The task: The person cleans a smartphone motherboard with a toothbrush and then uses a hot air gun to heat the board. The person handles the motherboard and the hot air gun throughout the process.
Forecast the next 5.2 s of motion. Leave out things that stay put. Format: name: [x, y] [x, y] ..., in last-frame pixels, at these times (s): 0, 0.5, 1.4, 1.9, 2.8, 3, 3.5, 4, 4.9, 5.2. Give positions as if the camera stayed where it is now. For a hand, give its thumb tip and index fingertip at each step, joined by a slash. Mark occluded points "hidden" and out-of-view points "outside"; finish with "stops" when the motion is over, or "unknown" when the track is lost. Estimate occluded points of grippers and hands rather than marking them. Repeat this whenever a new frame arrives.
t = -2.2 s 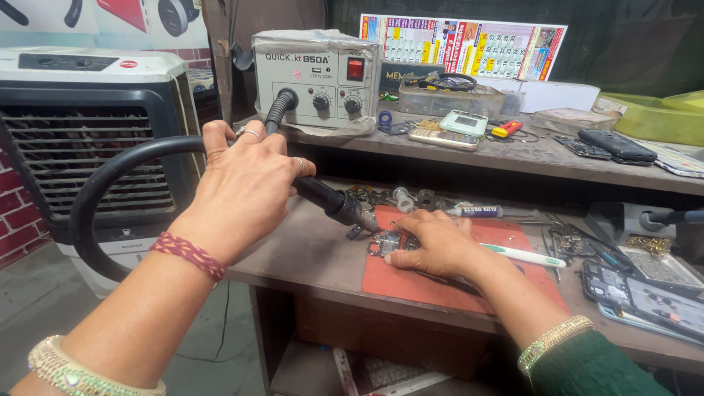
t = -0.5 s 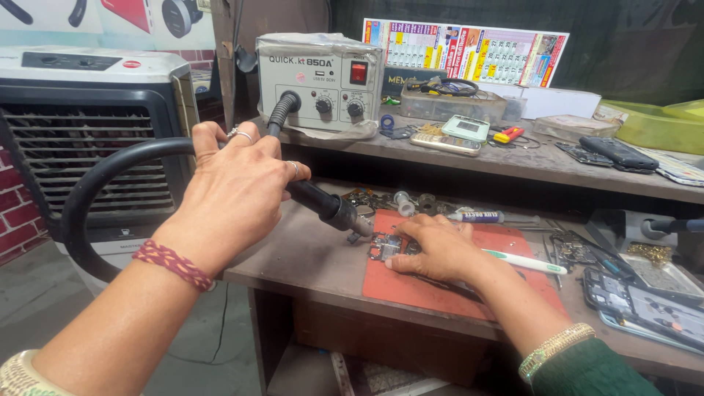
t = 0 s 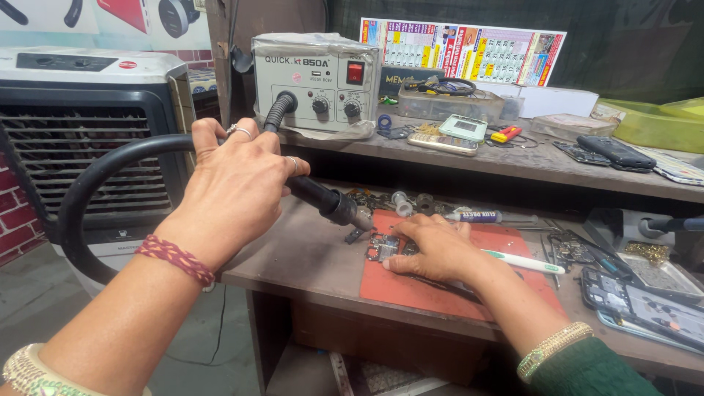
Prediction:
black hot air gun handpiece: [315, 195] [320, 197] [328, 199] [330, 200] [330, 201] [328, 201] [326, 204] [324, 205] stops
left hand: [279, 187]/[301, 174] [286, 191]/[308, 176] [295, 192]/[317, 178] [294, 194]/[317, 179] [294, 196]/[316, 182] [294, 197]/[315, 181] [289, 196]/[313, 181] [285, 198]/[310, 182] [283, 190]/[315, 179] [281, 191]/[312, 180]
right hand: [388, 270]/[395, 235] [389, 270]/[395, 236] [387, 270]/[395, 238] [387, 270]/[394, 235] [387, 272]/[399, 244] [386, 272]/[399, 245] [391, 265]/[402, 229] [420, 242]/[406, 232] [398, 213]/[389, 201] [408, 220]/[398, 208]

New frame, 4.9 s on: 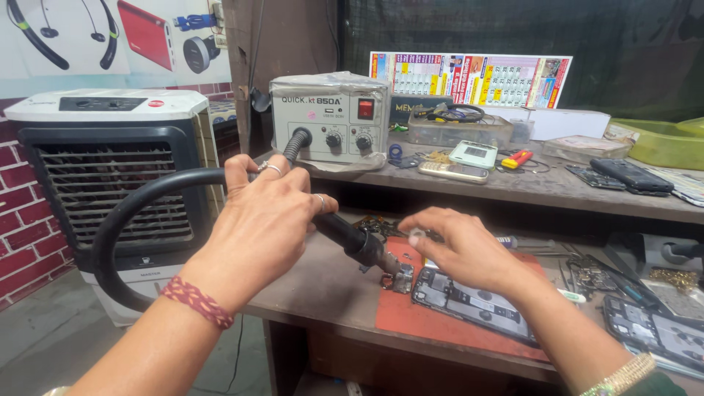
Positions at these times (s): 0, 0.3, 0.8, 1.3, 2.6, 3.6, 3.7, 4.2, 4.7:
white and green toothbrush: [568, 295] [568, 295] [537, 289] [512, 285] [459, 259] [477, 254] [478, 251] hidden hidden
left hand: [302, 220]/[331, 209] [299, 222]/[328, 210] [300, 214]/[329, 201] [303, 221]/[329, 200] [290, 219]/[318, 201] [301, 227]/[325, 207] stops
right hand: [413, 240]/[403, 227] [423, 246]/[412, 234] [457, 248]/[448, 237] [499, 272]/[495, 268] [455, 267]/[456, 254] [486, 265]/[473, 246] [486, 265]/[477, 253] [447, 255]/[438, 248] [438, 267]/[431, 262]

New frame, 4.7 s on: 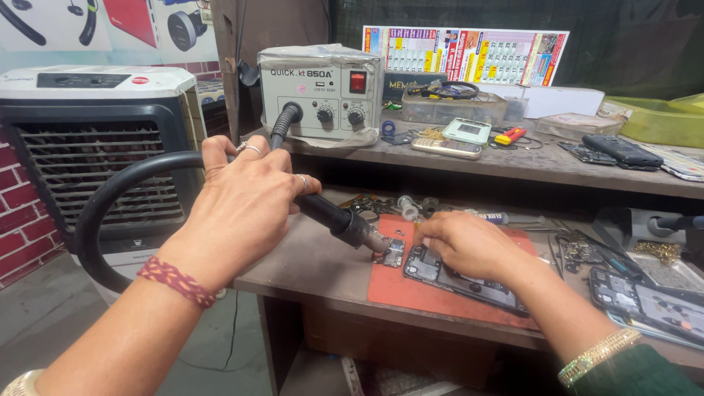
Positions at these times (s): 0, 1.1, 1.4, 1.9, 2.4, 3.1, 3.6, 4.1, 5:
left hand: [289, 200]/[313, 189] [278, 210]/[308, 193] [276, 210]/[302, 195] [280, 212]/[308, 195] [273, 206]/[299, 189] [273, 209]/[301, 187] [281, 211]/[308, 196] stops
right hand: [427, 244]/[421, 240] [417, 250]/[408, 246] [414, 249]/[407, 246] [409, 248]/[402, 245] [399, 250]/[395, 234] [405, 269]/[409, 246] [409, 275]/[403, 235] [427, 244]/[409, 237] [423, 250]/[411, 244]

